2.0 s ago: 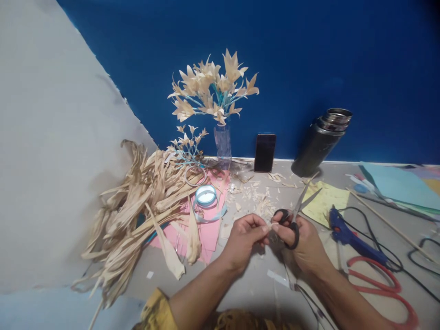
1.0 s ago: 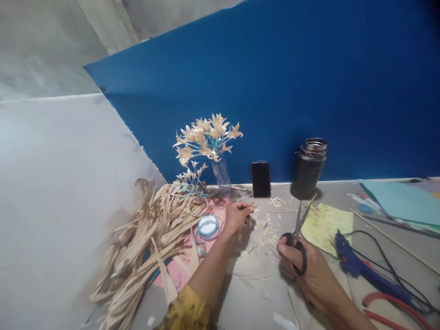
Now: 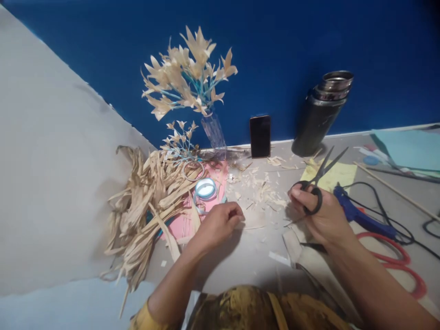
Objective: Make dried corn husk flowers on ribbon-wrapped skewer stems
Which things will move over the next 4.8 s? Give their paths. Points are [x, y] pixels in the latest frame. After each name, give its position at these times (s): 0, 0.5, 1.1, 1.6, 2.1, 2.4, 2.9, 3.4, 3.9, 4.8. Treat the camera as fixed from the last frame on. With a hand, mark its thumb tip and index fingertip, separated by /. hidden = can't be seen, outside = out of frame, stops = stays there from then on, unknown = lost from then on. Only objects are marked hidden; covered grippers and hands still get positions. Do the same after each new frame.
black-handled scissors: [313, 183] [310, 183] [288, 196] [282, 200] [283, 201] [282, 203] [283, 202] [284, 201] [284, 201] [286, 204]
pale corn husk strip: hidden [262, 188] [266, 196] [265, 203] [264, 211] [264, 216] [255, 207] [258, 212] [253, 209] [263, 223]
left hand: [236, 216]/[241, 221] [260, 193]/[260, 195] [272, 190]/[264, 197] [270, 203]/[261, 209] [269, 208]/[261, 215] [268, 211]/[261, 217] [255, 200]/[252, 210] [267, 214]/[263, 217] [262, 208]/[258, 213] [262, 221]/[261, 225]
right hand: [290, 192]/[296, 198] [288, 189]/[292, 195] [267, 208]/[274, 200] [263, 214]/[270, 207] [263, 215]/[269, 210] [263, 218]/[269, 212] [261, 214]/[266, 207] [264, 216]/[270, 211] [262, 214]/[268, 209] [269, 218]/[274, 216]

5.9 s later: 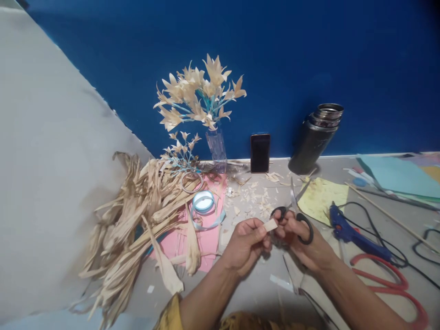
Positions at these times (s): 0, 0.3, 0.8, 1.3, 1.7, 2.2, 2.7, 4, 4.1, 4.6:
black-handled scissors: [294, 212] [291, 214] [293, 214] [288, 213] [290, 215] [288, 220] [288, 218] [285, 217] stops
pale corn husk strip: [269, 225] [271, 232] [271, 230] [268, 228] [263, 228] [260, 229] stops
left hand: [269, 230]/[265, 236] [273, 234]/[266, 239] [267, 229]/[262, 234] [265, 227]/[261, 232] [259, 220]/[253, 229] [268, 231]/[263, 236] [264, 225]/[261, 231] [264, 225]/[261, 234] [267, 228]/[263, 236] [264, 225]/[261, 233]
right hand: [284, 222]/[278, 220] [274, 229]/[274, 225] [274, 226]/[277, 224] [272, 224]/[271, 221] [268, 228]/[275, 228] [264, 233]/[271, 230] [265, 229]/[272, 227] [267, 231]/[270, 229] [267, 234]/[271, 232] [263, 235]/[268, 232]

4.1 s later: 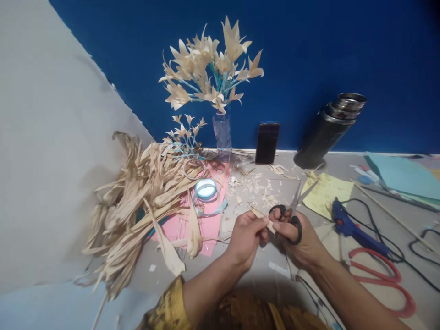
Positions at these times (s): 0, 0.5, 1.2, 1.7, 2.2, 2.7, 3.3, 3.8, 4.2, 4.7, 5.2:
black-handled scissors: [291, 209] [289, 212] [293, 209] [269, 221] [265, 229] [263, 227] [265, 228] [287, 212] [298, 212] [296, 212] [292, 211]
pale corn husk strip: [263, 219] [261, 216] [264, 215] [254, 208] [253, 211] [253, 211] [254, 215] [259, 216] [265, 220] [269, 220] [274, 220]
left hand: [272, 218]/[266, 226] [269, 215]/[264, 222] [264, 210]/[260, 222] [257, 211]/[253, 216] [252, 215]/[250, 218] [253, 215]/[250, 218] [255, 221]/[253, 222] [257, 218]/[255, 216] [272, 227]/[266, 226] [272, 225]/[268, 228] [275, 221]/[267, 228]
right hand: [272, 224]/[274, 222] [266, 224]/[270, 222] [271, 217]/[275, 216] [262, 229]/[265, 239] [257, 240]/[265, 251] [258, 239]/[270, 255] [266, 242]/[275, 260] [267, 221]/[270, 217] [274, 218]/[278, 217] [273, 224]/[276, 225] [270, 225]/[274, 227]

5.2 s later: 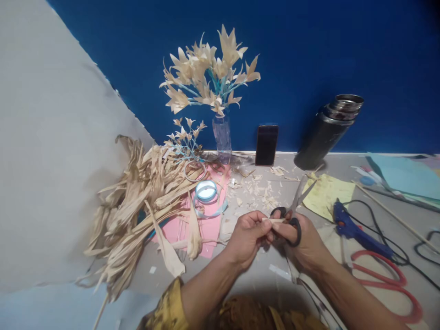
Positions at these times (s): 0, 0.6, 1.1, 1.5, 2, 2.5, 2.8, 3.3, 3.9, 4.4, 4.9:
black-handled scissors: [291, 212] [298, 210] [296, 209] [292, 213] [288, 216] [265, 226] [264, 227] [264, 225] [266, 224] [297, 212] [274, 222]
pale corn husk strip: [273, 221] [269, 221] [269, 219] [266, 215] [264, 216] [255, 209] [255, 210] [254, 211] [253, 211] [270, 225] [253, 209]
left hand: [274, 221]/[267, 229] [278, 227]/[271, 228] [269, 232]/[266, 229] [269, 218]/[261, 221] [269, 216]/[260, 223] [257, 213]/[252, 217] [256, 213]/[252, 216] [256, 213]/[252, 215] [254, 210]/[250, 214] [268, 224]/[263, 228] [249, 207]/[243, 212]
right hand: [269, 225]/[273, 228] [274, 220]/[277, 219] [273, 218]/[277, 218] [268, 221]/[275, 220] [263, 226]/[271, 224] [260, 235]/[263, 251] [257, 237]/[264, 253] [256, 236]/[269, 252] [257, 235]/[270, 251] [274, 219]/[276, 218] [268, 229]/[267, 243]

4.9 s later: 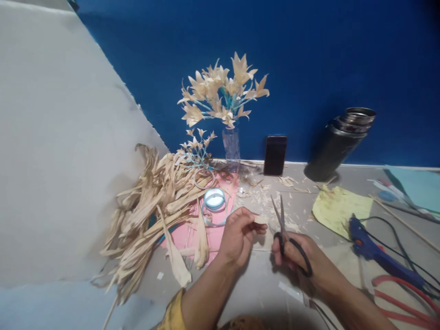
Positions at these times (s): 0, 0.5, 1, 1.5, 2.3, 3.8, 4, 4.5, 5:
black-handled scissors: [283, 235] [275, 248] [274, 248] [275, 245] [310, 225] [270, 241] stops
pale corn husk strip: [261, 220] [257, 222] [255, 222] [256, 219] [283, 231] [258, 219] stops
left hand: [257, 217]/[252, 222] [254, 219]/[248, 220] [252, 214]/[247, 218] [253, 213]/[248, 216] [285, 238]/[276, 238] [256, 213]/[247, 219] [256, 214]/[247, 219] [262, 219]/[251, 221] [263, 219]/[252, 224]
right hand: [278, 241]/[276, 256] [270, 265]/[280, 280] [267, 264]/[285, 281] [265, 259]/[288, 278] [286, 231]/[288, 229] [259, 257]/[274, 264] [260, 256]/[275, 268] [264, 252]/[271, 266] [261, 252]/[275, 267]

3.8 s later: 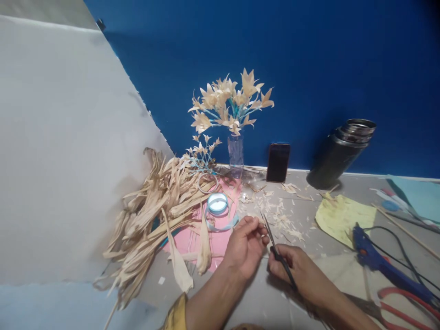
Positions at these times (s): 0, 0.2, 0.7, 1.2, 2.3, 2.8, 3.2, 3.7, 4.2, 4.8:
black-handled scissors: [274, 247] [275, 248] [278, 246] [277, 246] [276, 251] [276, 252] [293, 236] [312, 230] [277, 245] [279, 243]
pale corn husk strip: [262, 225] [261, 225] [263, 226] [264, 224] [262, 230] [261, 231] [271, 236] [285, 247] [269, 237] [269, 236]
left hand: [260, 219]/[251, 224] [261, 219]/[251, 224] [267, 224]/[256, 227] [267, 224]/[256, 229] [268, 233]/[261, 234] [266, 232]/[259, 234] [273, 234]/[264, 232] [288, 252]/[279, 249] [270, 228]/[262, 231] [272, 229]/[264, 232]
right hand: [263, 263]/[278, 272] [264, 263]/[279, 275] [269, 258]/[275, 273] [266, 258]/[279, 275] [268, 272]/[281, 285] [271, 270]/[283, 290] [274, 246]/[281, 250] [289, 234]/[294, 240] [267, 257]/[278, 276] [268, 252]/[280, 271]

